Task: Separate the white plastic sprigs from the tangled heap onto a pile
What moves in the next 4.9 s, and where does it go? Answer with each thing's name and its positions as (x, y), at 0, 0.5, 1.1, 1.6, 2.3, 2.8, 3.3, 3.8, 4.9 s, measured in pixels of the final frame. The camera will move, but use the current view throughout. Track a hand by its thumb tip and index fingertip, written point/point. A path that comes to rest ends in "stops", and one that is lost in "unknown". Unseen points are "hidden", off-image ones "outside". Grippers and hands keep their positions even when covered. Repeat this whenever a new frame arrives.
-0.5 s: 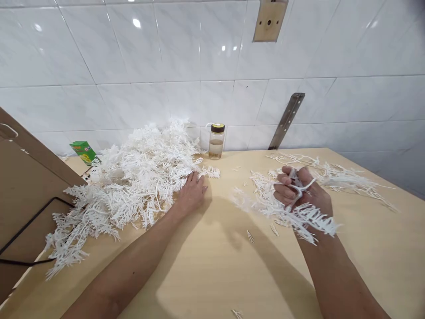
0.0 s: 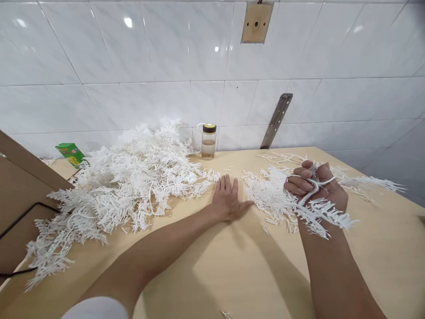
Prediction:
white plastic branch with fronds: (309, 204) (293, 201) (228, 215) (213, 221) (215, 222) (209, 224) (214, 219) (206, 230) (208, 230)
right hand: (323, 164)/(307, 166) (309, 163)/(292, 168) (223, 189)/(223, 193) (219, 194)/(219, 200) (220, 188)/(215, 198) (217, 195)/(219, 196) (219, 191)/(219, 200) (220, 193)/(219, 195) (218, 196)/(218, 198)

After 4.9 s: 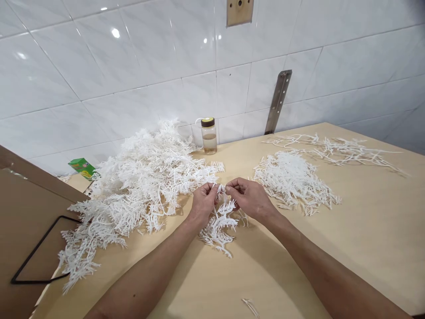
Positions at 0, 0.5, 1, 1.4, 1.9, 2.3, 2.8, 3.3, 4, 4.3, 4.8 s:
left hand: (222, 183)/(218, 192) (222, 189)/(219, 194) (222, 188)/(219, 195) (222, 190)/(217, 198) (224, 193)/(219, 201) (226, 195)/(224, 201) (227, 195)/(223, 203) (226, 194)/(221, 202) (226, 194)/(221, 202) (225, 186)/(225, 192) (225, 186)/(222, 193)
right hand: (225, 189)/(226, 190) (227, 189)/(226, 192) (229, 190)/(226, 193) (229, 192)/(225, 194) (245, 182)/(244, 184) (230, 187)/(230, 192) (232, 191)/(230, 196) (235, 185)/(235, 186) (238, 187)/(235, 191) (254, 175)/(254, 174) (225, 189)/(229, 197)

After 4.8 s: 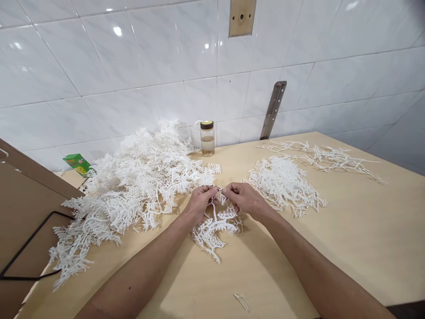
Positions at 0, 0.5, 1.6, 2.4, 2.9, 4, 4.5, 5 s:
left hand: (222, 187)/(218, 194) (222, 187)/(217, 198) (226, 192)/(217, 202) (224, 192)/(215, 202) (221, 191)/(212, 199) stops
right hand: (222, 190)/(225, 197) (223, 193)/(226, 197) (224, 187)/(228, 194) (227, 192)/(226, 193) (226, 194)/(226, 196) (225, 195)/(227, 196) (246, 184)/(243, 186) (221, 191)/(221, 196)

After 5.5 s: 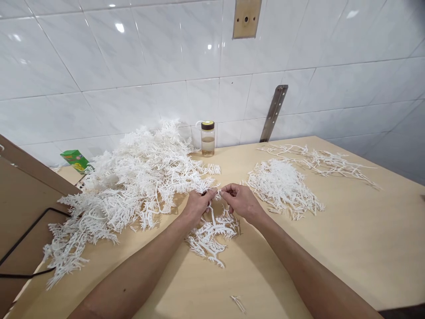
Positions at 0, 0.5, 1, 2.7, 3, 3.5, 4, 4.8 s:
left hand: (218, 189)/(210, 201) (219, 193)/(211, 202) (218, 189)/(211, 195) (219, 191)/(211, 195) (219, 188)/(211, 199) (220, 192)/(214, 199) (219, 192)/(212, 199) (222, 193)/(218, 193)
right hand: (221, 193)/(221, 195) (224, 195)/(225, 197) (256, 181)/(254, 181) (240, 187)/(237, 188) (233, 183)/(233, 188) (221, 195)/(223, 199) (218, 196)/(221, 199) (220, 200)/(223, 201)

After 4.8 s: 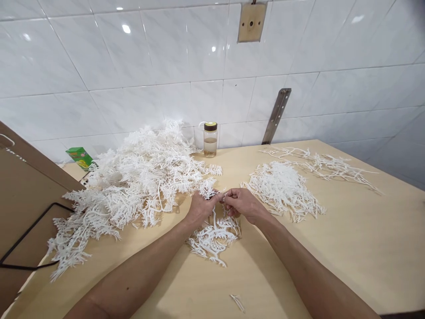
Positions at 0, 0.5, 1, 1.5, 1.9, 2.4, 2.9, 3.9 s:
left hand: (224, 193)/(220, 193) (223, 193)/(217, 191) (221, 192)/(215, 192) (229, 194)/(224, 194) (219, 187)/(213, 195) (218, 187)/(213, 200) (217, 191)/(213, 201) (223, 192)/(217, 199)
right hand: (221, 200)/(224, 201) (221, 201)/(223, 203) (216, 198)/(220, 200) (227, 195)/(226, 192) (242, 183)/(243, 180) (217, 192)/(219, 197) (219, 194)/(218, 198) (222, 189)/(223, 191)

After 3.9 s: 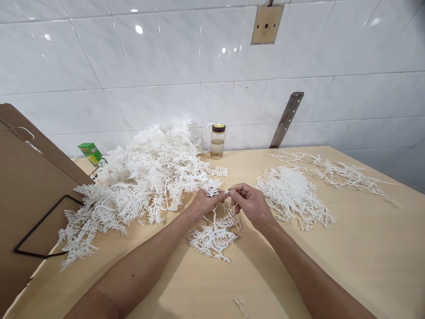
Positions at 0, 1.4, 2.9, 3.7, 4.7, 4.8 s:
left hand: (230, 194)/(222, 200) (233, 203)/(226, 208) (219, 190)/(214, 191) (222, 198)/(218, 199) (230, 195)/(225, 203) (231, 198)/(226, 204)
right hand: (229, 191)/(229, 192) (231, 187)/(232, 196) (245, 280)/(246, 285) (231, 190)/(232, 192) (229, 198)/(231, 200) (229, 200)/(231, 201)

